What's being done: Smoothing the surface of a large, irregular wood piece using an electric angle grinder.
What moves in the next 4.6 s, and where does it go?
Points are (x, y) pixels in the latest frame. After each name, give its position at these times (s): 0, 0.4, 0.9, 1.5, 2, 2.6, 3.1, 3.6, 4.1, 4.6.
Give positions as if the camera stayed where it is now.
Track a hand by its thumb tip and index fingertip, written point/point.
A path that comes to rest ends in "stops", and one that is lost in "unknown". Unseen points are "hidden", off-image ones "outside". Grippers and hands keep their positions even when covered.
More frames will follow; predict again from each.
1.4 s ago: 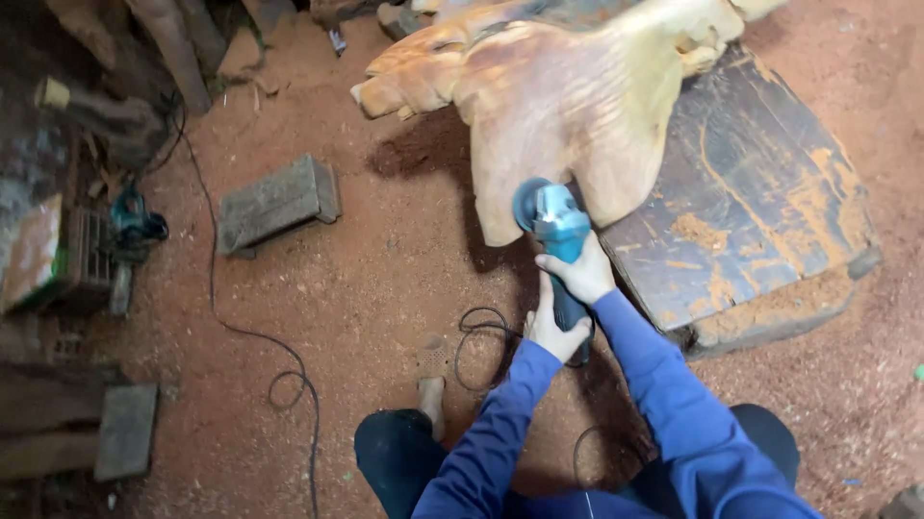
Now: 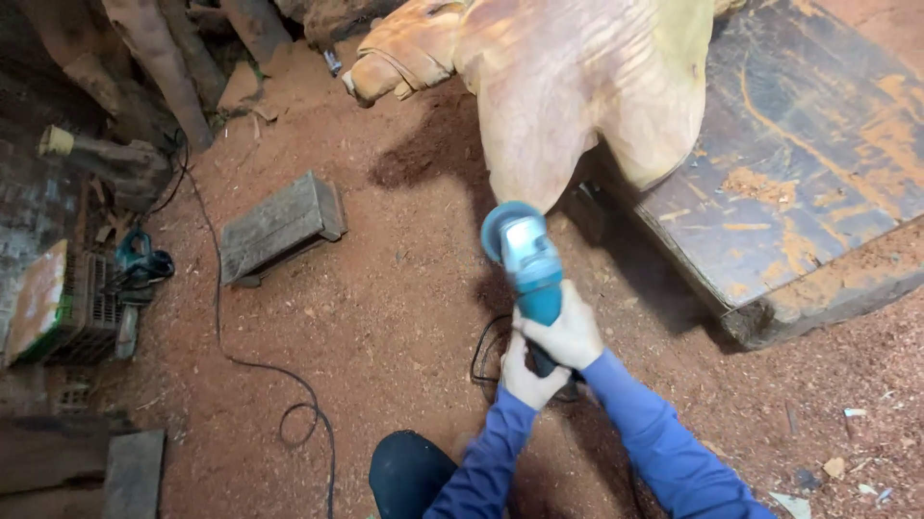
teal electric angle grinder: (536, 284) (532, 276) (519, 286) (511, 289) (552, 289) (611, 286) (675, 219) (622, 180) (849, 206) outside
left hand: (569, 367)/(529, 313) (561, 360)/(529, 310) (554, 359)/(524, 318) (549, 355)/(525, 321) (587, 367)/(541, 317) (609, 346)/(608, 318) (663, 234)/(675, 241) (621, 195)/(654, 213) (717, 298)/(734, 255) outside
right hand: (516, 324)/(547, 293) (510, 317)/(545, 282) (503, 325)/(532, 292) (503, 328)/(530, 296) (529, 322)/(552, 287) (589, 324)/(627, 292) (650, 264)/(712, 243) (616, 238)/(673, 209) (785, 235)/(809, 210) outside/(891, 348)

